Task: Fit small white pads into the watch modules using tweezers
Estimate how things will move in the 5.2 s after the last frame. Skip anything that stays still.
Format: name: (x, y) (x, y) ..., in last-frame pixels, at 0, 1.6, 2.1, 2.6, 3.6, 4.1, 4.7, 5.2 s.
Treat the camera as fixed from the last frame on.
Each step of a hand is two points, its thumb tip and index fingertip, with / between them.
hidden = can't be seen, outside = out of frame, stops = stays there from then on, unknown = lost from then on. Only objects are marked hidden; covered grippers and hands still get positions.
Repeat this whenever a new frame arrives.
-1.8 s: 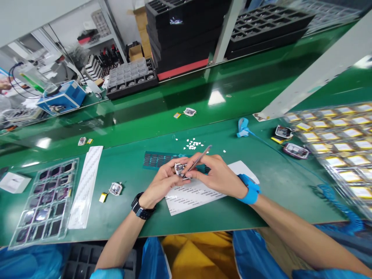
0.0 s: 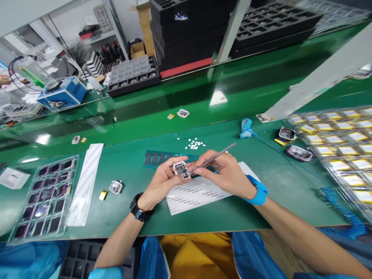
metal tweezers: (213, 158) (223, 163) (161, 231) (207, 240) (197, 157) (195, 164) (196, 158) (204, 142)
white watch module with yellow battery: (182, 169) (166, 145) (140, 118) (129, 124) stops
white watch module with yellow battery: (183, 113) (183, 113) (183, 113) (179, 113) (184, 161) (182, 162) (183, 163) (179, 163)
left hand: (189, 176)/(188, 158) (162, 136)/(163, 136) (151, 115)/(148, 110) (171, 120)/(173, 115) (177, 161)/(177, 154) (177, 163)/(178, 157) stops
right hand: (192, 170)/(194, 169) (223, 172)/(220, 195) unknown

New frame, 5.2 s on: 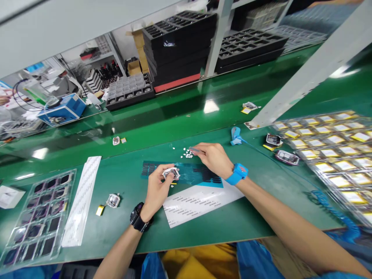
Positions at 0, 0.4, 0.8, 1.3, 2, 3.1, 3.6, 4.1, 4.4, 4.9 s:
metal tweezers: (198, 151) (194, 184) (188, 186) (186, 189) hidden (188, 182) (187, 186) (200, 182) (208, 180) (222, 176)
white watch module with yellow battery: (171, 174) (172, 174) (174, 176) (173, 175) (173, 178) (177, 177) (175, 178) (177, 179) (176, 176) (173, 171)
left hand: (174, 171)/(174, 166) (180, 172)/(175, 168) (180, 174)/(177, 169) (178, 177)/(178, 171) (178, 175)/(179, 173) (174, 174)/(179, 174) (178, 176)/(180, 172) (181, 175)/(179, 169) (180, 174)/(176, 165) (172, 166)/(168, 166)
right hand: (192, 150)/(189, 154) (189, 169)/(178, 173) (186, 169)/(180, 172) (186, 172)/(179, 174) (178, 173)/(178, 176) (179, 174)/(178, 178) (180, 175)/(177, 178) (180, 171)/(179, 175) (182, 165)/(178, 170) (207, 185)/(206, 185)

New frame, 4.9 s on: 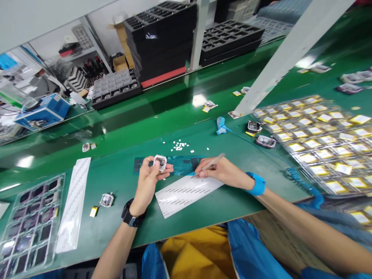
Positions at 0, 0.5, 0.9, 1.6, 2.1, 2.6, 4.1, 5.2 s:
metal tweezers: (209, 164) (204, 166) (204, 164) (204, 171) (203, 175) (203, 176) (176, 161) (185, 158)
white watch module with yellow battery: (160, 163) (175, 171) (174, 169) (164, 169) (164, 170) (165, 170) (149, 159) (167, 169)
left hand: (161, 159)/(158, 161) (177, 166)/(176, 168) (176, 166)/(178, 168) (165, 167)/(163, 160) (159, 168)/(162, 162) (161, 168)/(162, 163) (161, 168)/(151, 153) (166, 162)/(171, 160)
right hand: (196, 174)/(196, 174) (195, 178)/(197, 176) (196, 174)/(200, 172) (185, 170)/(191, 170) (183, 171)/(189, 174) (181, 172)/(188, 175) (166, 167)/(168, 170) (172, 166)/(173, 168)

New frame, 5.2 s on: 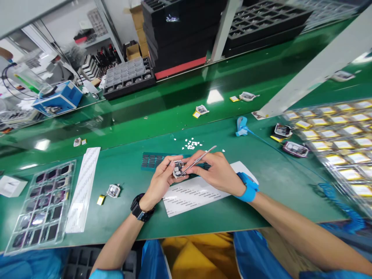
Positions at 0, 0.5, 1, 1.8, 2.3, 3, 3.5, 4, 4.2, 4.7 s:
metal tweezers: (199, 159) (199, 160) (204, 155) (206, 152) (207, 142) (212, 138) (188, 166) (189, 163) (190, 165) (193, 169)
white watch module with yellow battery: (178, 169) (178, 169) (177, 167) (177, 165) (135, 125) (124, 128) stops
white watch module with yellow battery: (202, 109) (202, 109) (202, 109) (202, 109) (202, 109) (201, 105) (186, 161) (172, 166) (174, 167) (175, 167)
left hand: (177, 161)/(182, 158) (177, 161)/(182, 159) (183, 176)/(182, 156) (184, 170)/(179, 155) (139, 124)/(131, 117) (188, 113)/(184, 108) (180, 153)/(172, 147) (177, 161)/(172, 155) stops
right hand: (184, 166)/(185, 168) (183, 166)/(184, 170) (187, 165)/(187, 165) (190, 159)/(192, 159) (194, 149)/(197, 148) (204, 137)/(199, 146) (185, 153)/(177, 155) (180, 158)/(177, 161) (185, 151)/(181, 153) (186, 157)/(178, 159)

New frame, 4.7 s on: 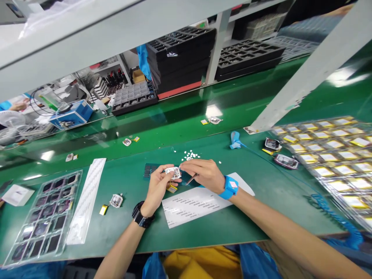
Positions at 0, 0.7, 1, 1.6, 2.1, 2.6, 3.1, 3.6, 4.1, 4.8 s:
metal tweezers: (192, 179) (189, 181) hidden hidden hidden hidden (222, 173) (213, 179) (211, 176) (208, 178)
white watch module with yellow battery: (173, 173) (173, 173) (172, 174) (173, 180) (177, 178) (181, 182) (180, 181) (186, 185) (183, 186) (169, 180)
left hand: (176, 169)/(174, 166) (179, 172)/(175, 171) (178, 173)/(176, 172) (180, 178)/(177, 176) (180, 173)/(178, 173) (181, 174)/(180, 172) (185, 177)/(180, 174) (190, 180)/(183, 182) (187, 179)/(185, 176) (171, 174)/(170, 168)
right hand: (185, 167)/(178, 170) (181, 170)/(176, 172) (178, 170)/(176, 171) (178, 175)/(179, 179) (179, 174)/(177, 179) (180, 173)/(177, 178) (212, 164)/(207, 177) (201, 190)/(204, 188) (202, 187)/(207, 184) (187, 177)/(194, 178)

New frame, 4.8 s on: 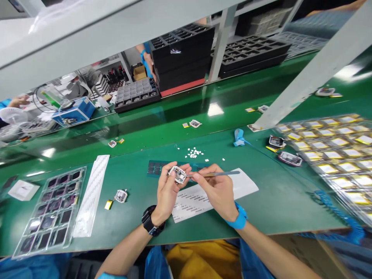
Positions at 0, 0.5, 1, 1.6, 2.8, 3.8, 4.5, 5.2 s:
metal tweezers: (214, 174) (215, 178) (213, 174) (192, 155) (198, 160) (195, 165) (195, 167) (201, 163)
white watch module with yellow battery: (178, 174) (178, 175) (178, 173) (162, 162) (179, 175) (180, 178) (178, 174) (177, 174)
left hand: (177, 170)/(175, 165) (176, 171)/(174, 167) (184, 174)/(175, 165) (168, 160)/(161, 156) (176, 163)/(184, 163) (178, 167)/(187, 168) (185, 177)/(188, 165) (185, 183)/(185, 164)
right hand: (194, 173)/(199, 175) (193, 176)/(200, 179) (196, 173)/(198, 175) (181, 161)/(182, 162) (185, 167)/(186, 170) (183, 174)/(183, 179) (183, 174)/(183, 179) (187, 172)/(188, 174)

